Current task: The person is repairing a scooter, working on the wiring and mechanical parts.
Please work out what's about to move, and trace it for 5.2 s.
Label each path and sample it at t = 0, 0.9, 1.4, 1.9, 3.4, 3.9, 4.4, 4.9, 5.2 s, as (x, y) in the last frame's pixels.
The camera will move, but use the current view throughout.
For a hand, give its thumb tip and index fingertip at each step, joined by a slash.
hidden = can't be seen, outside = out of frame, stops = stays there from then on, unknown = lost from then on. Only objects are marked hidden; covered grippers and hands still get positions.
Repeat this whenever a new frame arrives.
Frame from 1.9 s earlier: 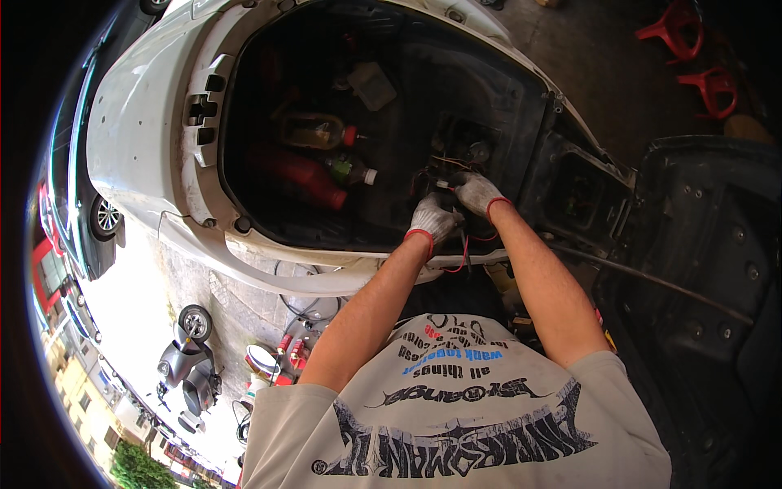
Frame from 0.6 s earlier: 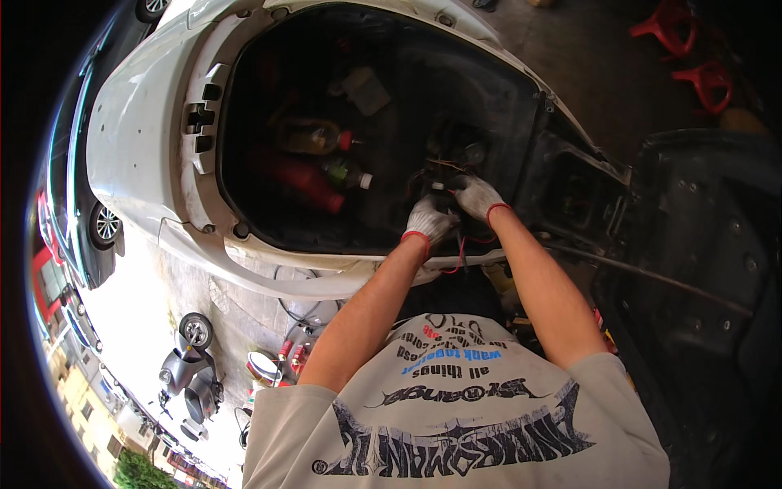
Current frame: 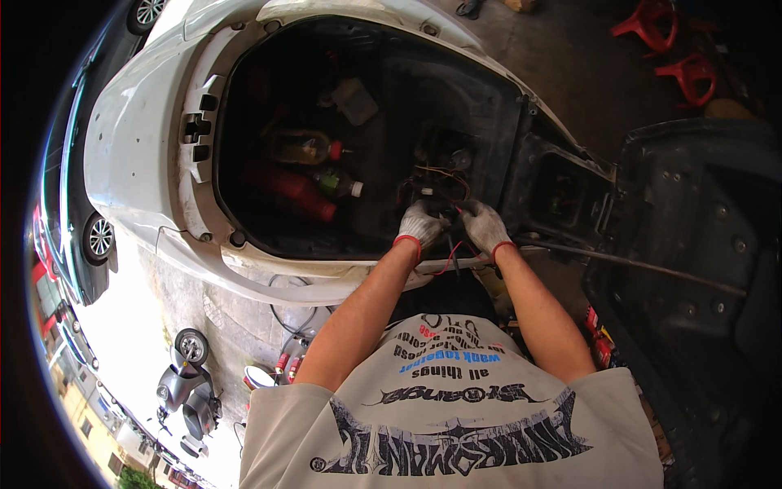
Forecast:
black multimeter with red and black test leads: (455, 251) (505, 257) (503, 257) (501, 257) (495, 234) (506, 268) (516, 291) (529, 300) (530, 309)
left hand: (448, 220)/(438, 210) (441, 215)/(440, 205) (441, 215)/(434, 195) (447, 219)/(444, 202) (414, 224)/(408, 215) (416, 235)/(418, 224) (421, 239)/(424, 230) (415, 231)/(412, 222) (419, 224)/(409, 219)
right hand: (465, 211)/(464, 203) (457, 265)/(455, 269) (516, 291)/(510, 287) (512, 308)/(514, 305) (485, 250)/(508, 238) (493, 281)/(514, 277) (503, 297)/(513, 303) (520, 305)/(521, 309) (521, 316)/(521, 319)

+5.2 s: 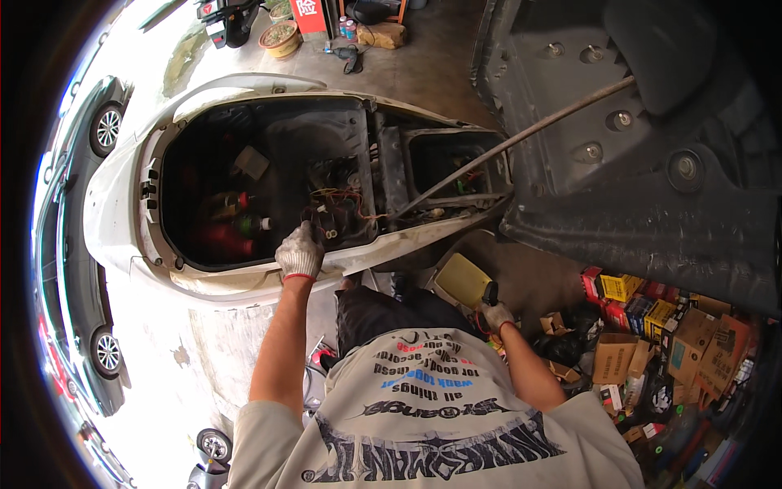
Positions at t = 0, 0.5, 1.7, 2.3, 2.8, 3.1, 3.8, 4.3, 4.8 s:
black multimeter with red and black test leads: (490, 293) (496, 310) (475, 338) (460, 347) (459, 360) (460, 355) (454, 353) (426, 385) (420, 422)
left hand: (317, 233)/(309, 233) (318, 232)/(310, 231) (324, 233)/(321, 230) (318, 234)/(315, 229) (320, 236)/(316, 230) (317, 239)/(316, 230) (314, 237)/(313, 228) (319, 233)/(315, 226) (329, 230)/(323, 219)
right hand: (481, 303)/(487, 308) (485, 318)/(495, 323) (464, 346)/(475, 345) (449, 355)/(459, 357) (452, 367)/(464, 373) (450, 363)/(459, 367) (447, 358)/(456, 366) (416, 389)/(423, 398) (411, 422)/(407, 426)

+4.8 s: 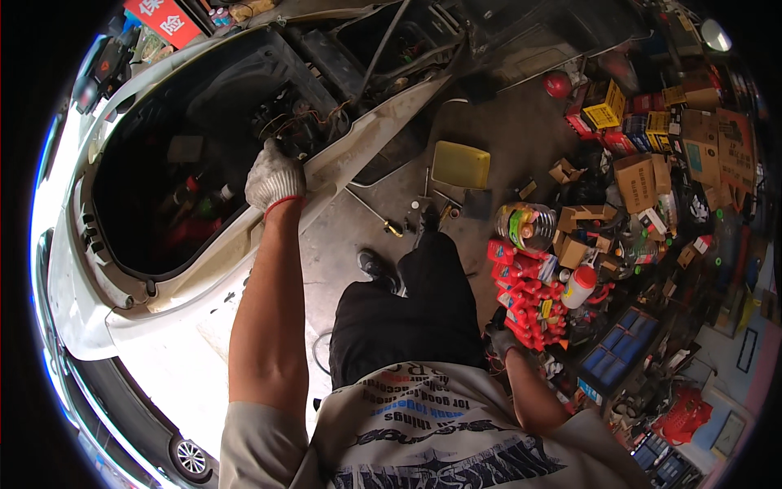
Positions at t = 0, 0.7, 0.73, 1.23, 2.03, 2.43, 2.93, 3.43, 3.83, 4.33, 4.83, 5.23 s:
black multimeter with red and black test leads: (496, 322) (528, 319) (527, 314) (504, 229) (419, 211) (426, 217) (433, 208) (434, 209) (435, 211) (434, 208) stops
left hand: (288, 154)/(276, 149) (281, 162)/(268, 160) (281, 159)/(268, 157) (268, 161)/(257, 166) (218, 209)/(200, 193) (197, 163)/(180, 142) (404, 232)/(411, 228) (401, 249)/(402, 241) stops
right hand: (487, 327)/(486, 333) (518, 327)/(521, 331) (521, 321)/(524, 325) (500, 242)/(505, 237) (424, 221)/(427, 219) (427, 227)/(431, 221) (437, 220)/(437, 213) (440, 219)/(442, 214) (442, 220)/(446, 214) (438, 217)/(443, 207) (435, 215)/(436, 201) (437, 214)/(436, 207)

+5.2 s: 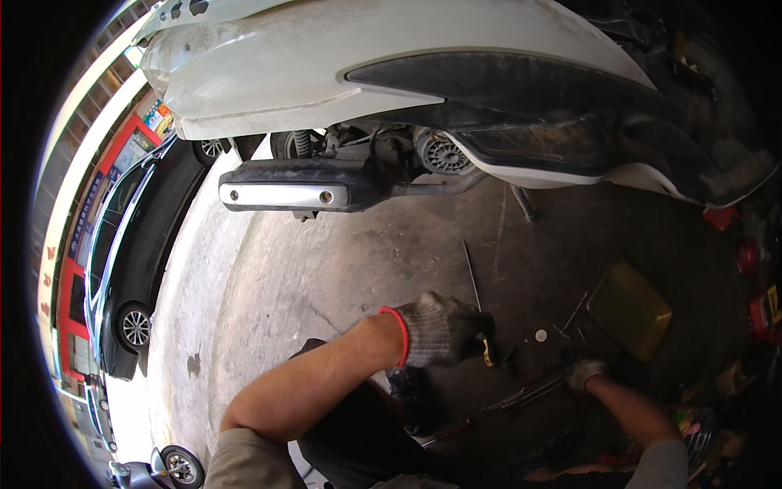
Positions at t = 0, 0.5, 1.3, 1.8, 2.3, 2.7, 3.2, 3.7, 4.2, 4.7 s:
black multimeter with red and black test leads: (569, 358) (557, 356) (561, 362) (559, 361) (553, 358) (556, 352) stops
left hand: (480, 346)/(489, 328) (477, 343)/(484, 324) (477, 342)/(482, 321) (471, 343)/(481, 324) (465, 344)/(473, 326) (459, 337)/(464, 329) (464, 339)/(473, 322) stops
right hand: (566, 375)/(570, 366) (555, 372)/(560, 365) (557, 380)/(558, 374) (547, 381)/(553, 378) (547, 380)/(548, 376) (548, 375)/(551, 370) stops

